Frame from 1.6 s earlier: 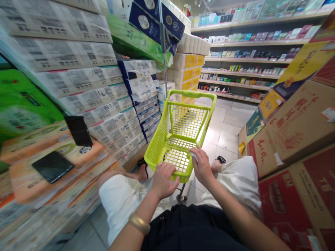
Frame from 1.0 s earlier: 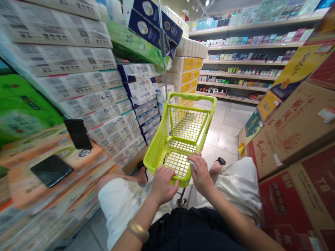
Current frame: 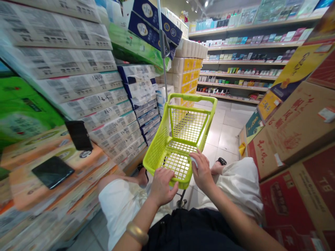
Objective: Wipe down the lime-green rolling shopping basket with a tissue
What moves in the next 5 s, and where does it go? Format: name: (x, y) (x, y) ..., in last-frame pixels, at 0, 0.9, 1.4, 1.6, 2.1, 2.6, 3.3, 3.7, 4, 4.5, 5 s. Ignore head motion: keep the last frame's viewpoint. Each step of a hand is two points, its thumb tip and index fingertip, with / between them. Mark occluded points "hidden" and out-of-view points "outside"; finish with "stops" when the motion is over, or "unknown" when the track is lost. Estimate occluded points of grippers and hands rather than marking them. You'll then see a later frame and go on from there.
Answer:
white tissue: (195, 161) (193, 161) (195, 159) (191, 170) (191, 168) (191, 168) (192, 161) (191, 165) (194, 159) (195, 158) (195, 155)
left hand: (177, 182)/(174, 182) (177, 182)/(174, 182) (177, 182)/(173, 183) (176, 182)/(173, 183) (175, 181)/(171, 184) (189, 182)/(187, 166) (189, 183)/(186, 179) stops
right hand: (194, 163)/(188, 157) (193, 162)/(187, 156) (194, 159)/(188, 154) (191, 170)/(185, 163) (191, 168)/(184, 161) (191, 170)/(185, 163) (192, 163)/(186, 157) (191, 166)/(185, 160) (193, 160)/(188, 154) (193, 158)/(188, 152) (194, 155)/(190, 150)

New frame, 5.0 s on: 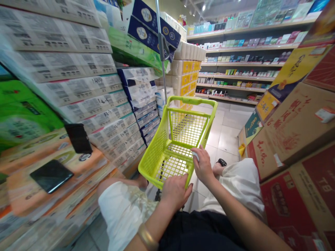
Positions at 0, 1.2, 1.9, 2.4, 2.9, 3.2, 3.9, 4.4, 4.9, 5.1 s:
white tissue: (196, 156) (191, 162) (190, 163) (189, 164) (189, 164) (189, 161) (188, 164) (196, 155) (194, 157) (193, 159)
left hand: (191, 185)/(187, 181) (189, 185)/(185, 182) (187, 186)/(183, 184) (186, 188)/(181, 186) (184, 188)/(180, 187) (184, 187)/(180, 186) (185, 180)/(181, 165) (190, 178)/(191, 164) (186, 180)/(189, 168) (185, 181)/(188, 168)
right hand: (195, 156)/(190, 151) (191, 163)/(185, 158) (190, 163)/(184, 158) (189, 165)/(183, 160) (189, 164)/(183, 160) (190, 160)/(184, 157) (188, 166)/(181, 162) (194, 156)/(189, 151) (193, 157)/(187, 152) (192, 160)/(186, 155)

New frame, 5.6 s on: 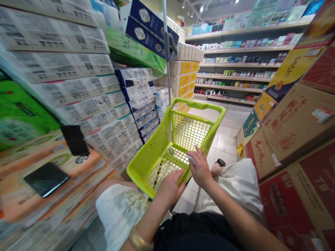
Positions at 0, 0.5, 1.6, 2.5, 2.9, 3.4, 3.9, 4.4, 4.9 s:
lime-green rolling shopping basket: (175, 149) (176, 150) (175, 150) (174, 152) (175, 156) (177, 161) (176, 161) (178, 161) (179, 157)
white tissue: (192, 160) (193, 157) (195, 154) (192, 159) (189, 163) (194, 164) (194, 164) (190, 167) (189, 168)
left hand: (183, 183)/(186, 170) (183, 183)/(186, 170) (183, 183)/(186, 170) (181, 182)/(184, 170) (179, 185)/(184, 172) (180, 193)/(185, 177) (181, 191)/(185, 176) (181, 190)/(185, 176) (180, 186)/(181, 172)
right hand: (191, 160)/(185, 155) (192, 157)/(187, 153) (194, 154)/(189, 150) (191, 160)/(184, 155) (189, 164)/(182, 160) (193, 165)/(185, 161) (193, 165)/(186, 162) (189, 167)/(183, 165) (188, 168)/(182, 166)

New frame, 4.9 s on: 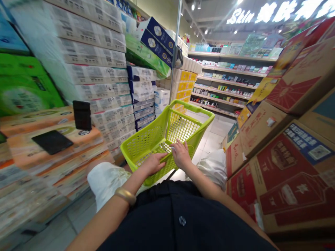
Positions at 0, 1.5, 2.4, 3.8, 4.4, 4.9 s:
lime-green rolling shopping basket: (167, 142) (169, 141) (169, 142) (171, 141) (174, 142) (174, 143)
white tissue: (174, 149) (171, 152) (174, 150) (178, 144) (187, 142) (185, 143)
left hand: (165, 163)/(168, 154) (163, 164)/(166, 156) (164, 164)/(166, 155) (157, 161)/(162, 154) (167, 160)/(169, 151) (167, 158)/(168, 150)
right hand: (173, 149)/(169, 147) (170, 151)/(166, 149) (174, 150)/(170, 146) (178, 146)/(174, 142) (186, 144)/(183, 140) (185, 145)/(182, 141)

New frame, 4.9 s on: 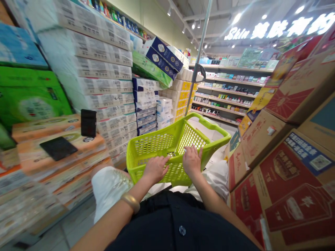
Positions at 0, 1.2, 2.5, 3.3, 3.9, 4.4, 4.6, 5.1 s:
white tissue: (186, 151) (173, 157) (184, 153) (180, 155) (185, 152) stops
right hand: (186, 153)/(183, 149) (175, 157)/(171, 154) (184, 154)/(181, 150) (181, 156)/(177, 152) (186, 154)/(182, 150) (187, 153)/(184, 149) (186, 153)/(183, 149) (185, 154)/(182, 150)

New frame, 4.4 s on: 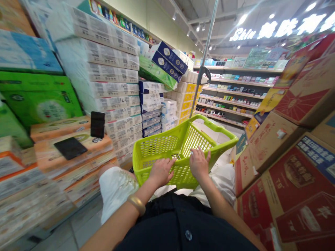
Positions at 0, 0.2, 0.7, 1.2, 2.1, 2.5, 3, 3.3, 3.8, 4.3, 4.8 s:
left hand: (172, 172)/(175, 160) (172, 172)/(175, 160) (172, 172)/(175, 160) (172, 172)/(175, 160) (172, 172)/(175, 160) (172, 172)/(175, 160) (171, 172)/(175, 160) (172, 172)/(174, 160) (172, 172)/(175, 160) (170, 170)/(174, 160) (168, 166)/(170, 159)
right hand: (192, 155)/(189, 151) (191, 155)/(187, 151) (190, 156)/(186, 152) (192, 155)/(189, 151) (195, 153)/(192, 149) (193, 154)/(190, 150) (190, 155)/(188, 151) (184, 158)/(180, 154) (182, 158)/(179, 155) (189, 155)/(186, 152) (203, 149)/(200, 146)

